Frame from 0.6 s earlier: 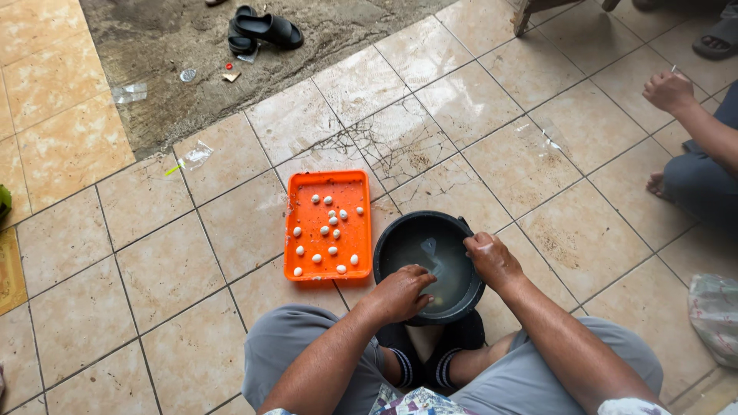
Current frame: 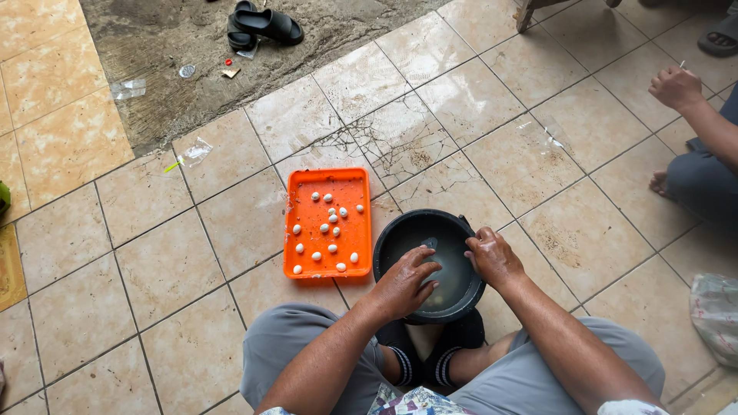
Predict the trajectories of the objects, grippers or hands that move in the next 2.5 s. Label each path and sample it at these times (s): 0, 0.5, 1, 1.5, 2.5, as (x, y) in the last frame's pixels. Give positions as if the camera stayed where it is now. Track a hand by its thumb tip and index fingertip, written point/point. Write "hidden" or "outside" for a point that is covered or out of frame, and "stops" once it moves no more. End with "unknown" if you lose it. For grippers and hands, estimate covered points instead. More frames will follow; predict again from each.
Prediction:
left hand: (436, 285)/(438, 268) (437, 284)/(439, 266) (433, 255)/(435, 246) (429, 257)/(429, 250) (433, 266)/(432, 247)
right hand: (468, 253)/(466, 242) (473, 253)/(469, 248) (440, 252)/(439, 249) (435, 253)/(430, 254) (438, 260)/(440, 250)

